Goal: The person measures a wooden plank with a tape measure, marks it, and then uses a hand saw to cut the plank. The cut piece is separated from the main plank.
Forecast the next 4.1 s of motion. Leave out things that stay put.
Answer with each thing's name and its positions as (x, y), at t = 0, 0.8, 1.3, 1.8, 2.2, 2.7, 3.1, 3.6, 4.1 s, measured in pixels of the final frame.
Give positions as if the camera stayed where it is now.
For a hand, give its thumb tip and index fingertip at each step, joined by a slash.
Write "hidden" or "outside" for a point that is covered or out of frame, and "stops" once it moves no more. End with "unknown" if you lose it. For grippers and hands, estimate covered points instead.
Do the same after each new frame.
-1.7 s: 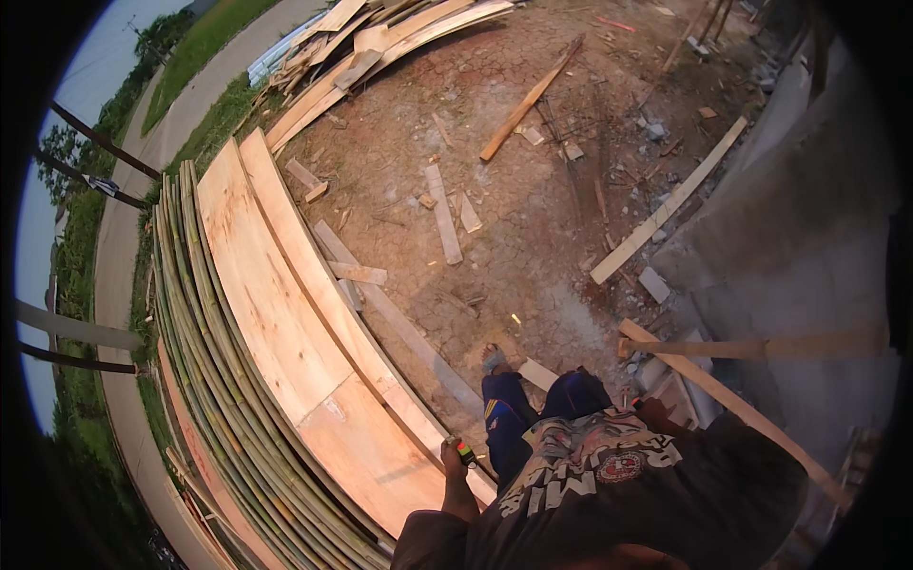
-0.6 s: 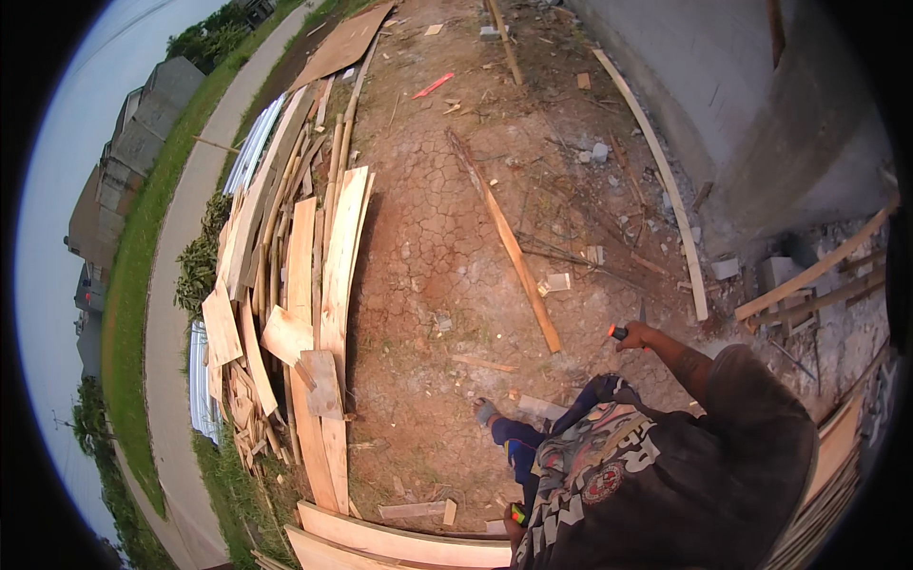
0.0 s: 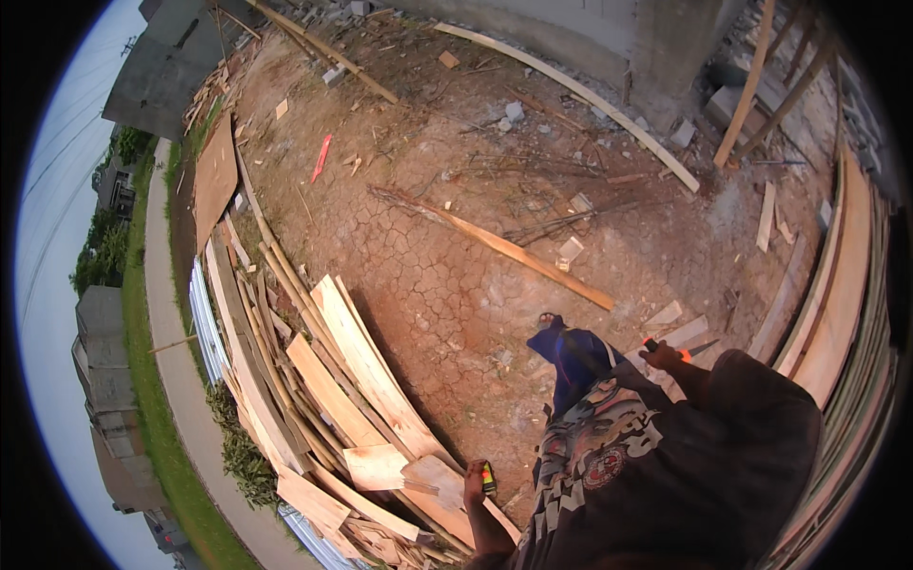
yellow-green tape measure: (488, 479) (385, 300) (319, 264) (413, 229) (481, 267) (501, 287) (491, 265) (496, 266) (522, 275)
orange-handled hand saw: (685, 355) (523, 346) (422, 395) (517, 400) (511, 373) stops
long wooden plank with tapered bark end: (492, 241) (492, 241) (492, 241) (492, 241) (492, 241) (492, 241) (492, 241) (523, 269) (525, 268)
left hand: (481, 463)/(486, 462) (409, 296)/(407, 300) (334, 281)/(331, 282) (418, 229)/(425, 233) (480, 274)/(487, 271) (498, 293)/(514, 279) (489, 271)/(491, 267) (491, 262)/(485, 264) (490, 260)/(488, 259)
right hand: (639, 355)/(661, 346) (512, 355)/(525, 367) (407, 380)/(416, 404) (503, 370)/(507, 380) (508, 345)/(516, 359) (506, 286)/(503, 288) (553, 298)/(554, 295) (610, 318)/(608, 321) (611, 314)/(610, 319)

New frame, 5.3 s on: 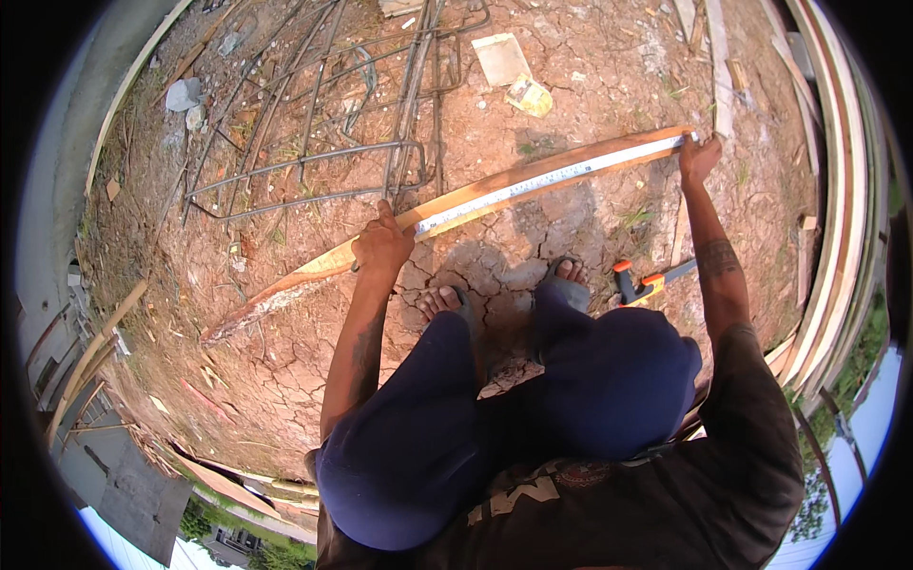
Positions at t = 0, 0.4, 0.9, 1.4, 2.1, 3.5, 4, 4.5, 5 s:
yellow-green tape measure: (492, 198) (440, 214) (458, 219) (533, 208) (539, 199) (452, 220) (544, 201) stops
long wooden plank with tapered bark end: (478, 191) (437, 202) (450, 201) (520, 193) (516, 183) (447, 200) (530, 187) stops
left hand: (413, 224)/(384, 209) (375, 240)/(335, 219) (398, 244)/(367, 217) (453, 218)/(429, 187) (443, 206)/(411, 191) (423, 224)/(390, 211) (451, 234)/(411, 227) (461, 226)/(419, 226) (467, 229)/(422, 224)
right hand: (690, 131)/(711, 130) (500, 217)/(478, 180) (550, 201)/(531, 168) (686, 198)/(677, 169) (611, 292)/(643, 293) (467, 211)/(458, 200) (472, 221)/(464, 209) stops

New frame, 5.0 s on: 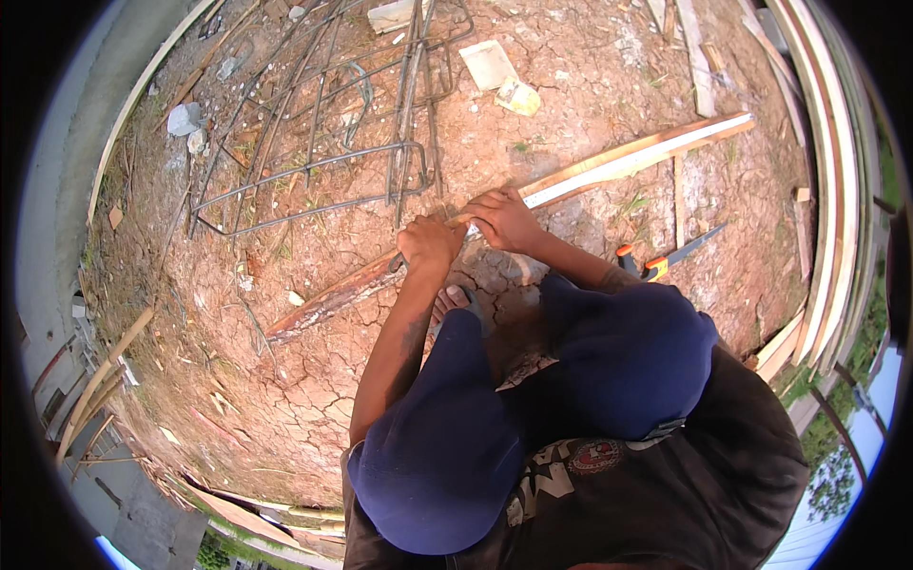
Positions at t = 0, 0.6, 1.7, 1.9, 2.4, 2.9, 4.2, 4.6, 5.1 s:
yellow-green tape measure: (549, 192) (548, 192) (543, 188) (540, 191) (531, 197) (558, 187) (540, 188) (558, 182) (565, 175)
long wooden plank with tapered bark end: (532, 190) (548, 179) (541, 176) (534, 181) (529, 185) (559, 175) (539, 177) (556, 172) (556, 166)
small grey stone: hidden hidden hidden (667, 179) (662, 172) (573, 229) (540, 233) (534, 199) (526, 185)
left hand: (472, 226)/(427, 226) (459, 224)/(411, 225) (453, 226)/(401, 228) (456, 226)/(405, 231) (454, 230)/(405, 235) (457, 227)/(407, 230) (453, 229)/(405, 232) (461, 227)/(412, 228) (462, 212)/(421, 212)
right hand: (476, 223)/(466, 212) (467, 223)/(462, 213) (627, 211)/(629, 201) (663, 185)/(665, 177) (665, 174)/(667, 171) (566, 225)/(564, 221) (531, 234)/(532, 230) (525, 207)/(531, 192) (512, 198)/(519, 179)

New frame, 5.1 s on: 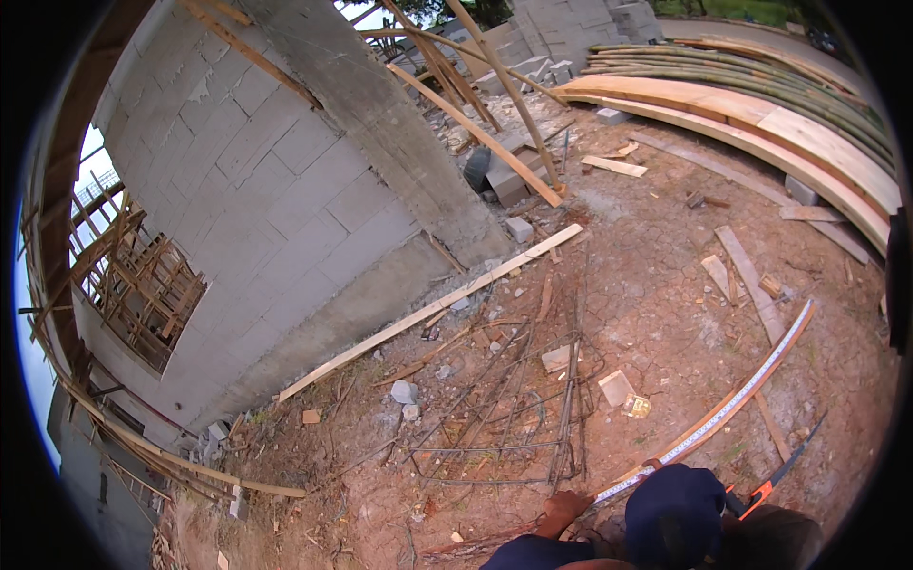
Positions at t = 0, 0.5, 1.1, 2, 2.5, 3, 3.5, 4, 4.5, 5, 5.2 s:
yellow-green tape measure: (678, 450) (681, 445) (679, 450) (634, 481) (629, 486) (626, 490) (669, 458) stops
long wooden plank with tapered bark end: (671, 446) (672, 443) (642, 468) (625, 479) (619, 484) (617, 486) (657, 459) stops
right hand: (639, 477)/(645, 463) (642, 474)/(647, 460) (647, 476)/(650, 462) (642, 474)/(651, 467) (642, 476)/(650, 468) (640, 479)/(643, 470) (614, 496)/(622, 490) stops

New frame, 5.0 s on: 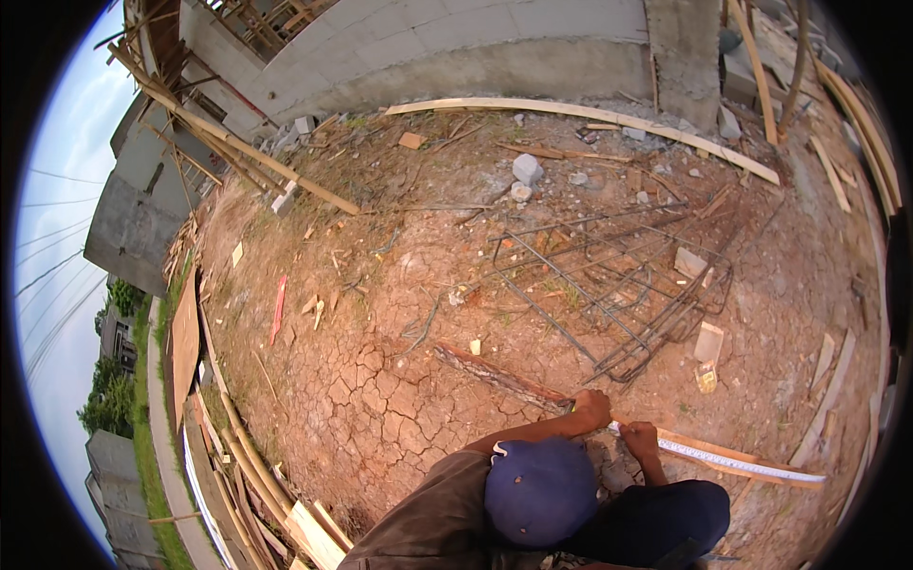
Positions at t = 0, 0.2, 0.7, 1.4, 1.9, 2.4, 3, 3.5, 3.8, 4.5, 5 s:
right hand: (620, 428)/(625, 432) (621, 427)/(626, 432) (626, 423)/(627, 431) (676, 462)/(687, 442) (675, 452)/(690, 445) stops

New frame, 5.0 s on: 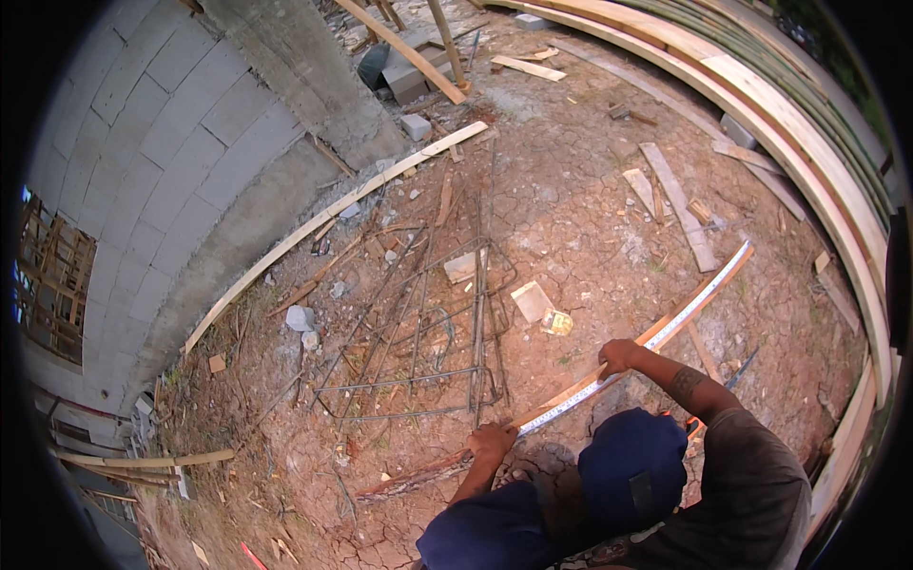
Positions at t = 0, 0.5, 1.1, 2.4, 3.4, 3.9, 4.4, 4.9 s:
yellow-green tape measure: (586, 392) (586, 392) (574, 390) (574, 392) (581, 397) (567, 404) (548, 416) (539, 422)
long wooden plank with tapered bark end: (576, 388) (576, 388) hidden hidden (561, 399) (550, 404) (535, 415) (526, 421)
left hand: (519, 429)/(493, 432) (520, 430)/(494, 432) (511, 425)/(486, 428) (511, 426)/(480, 430) (515, 431)/(484, 432) (505, 434)/(475, 436) (467, 455)/(441, 453) (458, 460)/(435, 457)
right hand: (602, 385)/(604, 365) (602, 385)/(604, 366) (592, 381)/(587, 368) (583, 386)/(580, 366) (594, 385)/(596, 369) (597, 384)/(598, 368) stops

